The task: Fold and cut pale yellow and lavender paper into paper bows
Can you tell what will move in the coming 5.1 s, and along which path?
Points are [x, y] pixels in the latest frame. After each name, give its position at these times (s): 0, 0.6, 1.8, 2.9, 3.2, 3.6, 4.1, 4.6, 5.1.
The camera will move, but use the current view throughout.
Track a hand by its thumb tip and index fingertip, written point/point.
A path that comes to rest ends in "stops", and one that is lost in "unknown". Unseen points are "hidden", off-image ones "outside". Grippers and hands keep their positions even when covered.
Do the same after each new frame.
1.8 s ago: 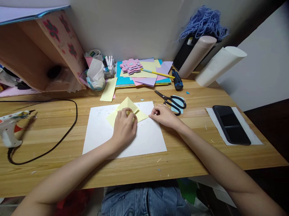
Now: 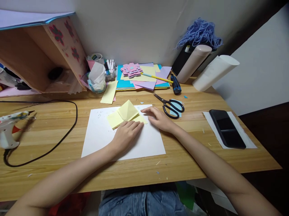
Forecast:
pale yellow folded paper bow: [128, 115] [135, 112] [140, 115] [138, 117] stops
left hand: [137, 130]/[143, 125] [139, 133]/[147, 133] [131, 126]/[134, 124] [122, 130]/[132, 121] [125, 129]/[130, 122] [128, 128]/[129, 125] [130, 129]/[127, 125] [129, 129]/[128, 124] [129, 128]/[130, 126]
right hand: [150, 117]/[142, 112] [145, 118]/[142, 109] [145, 127]/[140, 114] [138, 126]/[137, 122] [138, 126]/[136, 123] [137, 124]/[138, 121] [137, 124]/[136, 123] stops

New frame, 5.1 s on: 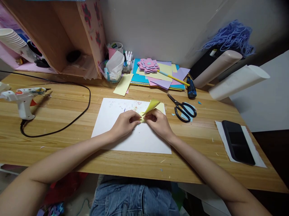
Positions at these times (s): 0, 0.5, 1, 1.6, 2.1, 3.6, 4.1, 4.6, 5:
left hand: [140, 122]/[141, 120] [141, 122]/[146, 120] [141, 123]/[146, 118] [141, 125]/[138, 126] [140, 123]/[134, 125] [135, 123]/[141, 119] [143, 132]/[144, 119] unknown
right hand: [148, 119]/[146, 118] [147, 118]/[148, 118] [150, 120]/[148, 117] [150, 122]/[149, 123] [148, 119]/[148, 120] [146, 120]/[149, 120] [146, 119]/[149, 119] [149, 119]/[148, 117] [150, 118]/[147, 119]

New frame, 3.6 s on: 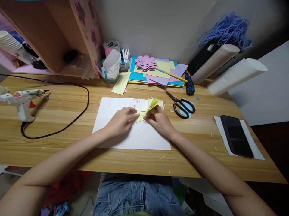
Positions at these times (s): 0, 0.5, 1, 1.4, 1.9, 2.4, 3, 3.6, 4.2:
pale yellow folded paper bow: [149, 109] [150, 107] [150, 107] [150, 107] [149, 107] [150, 108] [153, 108] [148, 110] [143, 112]
left hand: [134, 121]/[140, 117] [142, 130]/[143, 117] unknown
right hand: [145, 117]/[148, 118] [145, 116]/[148, 117] [148, 116]/[146, 115] [148, 115]/[146, 116] [148, 115]/[147, 115] [149, 117]/[147, 116] [149, 120]/[144, 121] [161, 121]/[158, 118] [156, 119]/[153, 117]

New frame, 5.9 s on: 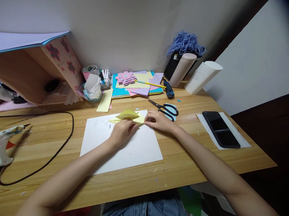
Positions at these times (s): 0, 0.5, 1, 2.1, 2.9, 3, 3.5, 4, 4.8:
left hand: [137, 126]/[134, 126] [135, 123]/[132, 127] [134, 123]/[131, 127] [134, 123]/[130, 127] [133, 124]/[133, 125] [133, 124]/[133, 127] [133, 125]/[132, 127] [135, 127]/[136, 127] [128, 136]/[132, 128]
right hand: [146, 123]/[147, 123] [145, 122]/[146, 123] [145, 121]/[148, 123] [151, 121]/[153, 122] [143, 126]/[142, 128] [145, 126]/[145, 129] [153, 122]/[153, 126] [143, 114]/[137, 113] [139, 134]/[135, 133]

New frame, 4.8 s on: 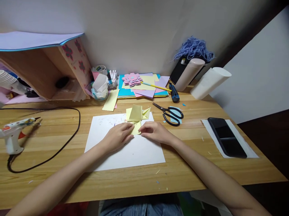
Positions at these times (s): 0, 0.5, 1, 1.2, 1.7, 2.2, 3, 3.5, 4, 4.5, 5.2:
left hand: [132, 136]/[136, 128] [132, 139]/[135, 129] [129, 142]/[133, 133] [128, 142]/[134, 132] [131, 145]/[134, 134] [131, 145]/[133, 134] [131, 145]/[132, 135] [126, 142]/[127, 140] [131, 145]/[135, 135] [131, 146]/[135, 136] [129, 144]/[134, 137]
right hand: [143, 134]/[139, 133] [138, 127]/[139, 128] [138, 127]/[138, 128] [138, 126]/[139, 128] [138, 125]/[138, 127] [138, 124]/[138, 126] [138, 125]/[136, 124] [137, 127]/[135, 129] [137, 128]/[135, 129] [139, 134]/[134, 135] [139, 134]/[131, 132]

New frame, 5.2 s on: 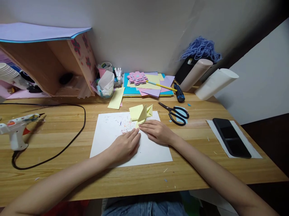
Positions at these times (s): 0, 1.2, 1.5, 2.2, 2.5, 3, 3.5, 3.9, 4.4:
pale yellow folded paper bow: [140, 115] [144, 118] [144, 118] [144, 118] [144, 119] [141, 120] [143, 120] [146, 123] [147, 125]
left hand: [137, 143]/[141, 136] [134, 132]/[132, 133] [131, 132]/[132, 133] [132, 131]/[131, 131] [131, 131]/[130, 130] [132, 128]/[131, 124] [143, 119]/[141, 118] [145, 121]/[144, 123] [145, 121]/[143, 125]
right hand: [146, 133]/[139, 130] [140, 132]/[138, 131] [140, 132]/[137, 132] [142, 133]/[139, 133] [153, 128]/[149, 129] [156, 124]/[153, 124] [153, 119]/[153, 112] [151, 121]/[151, 122] [151, 122]/[152, 123]

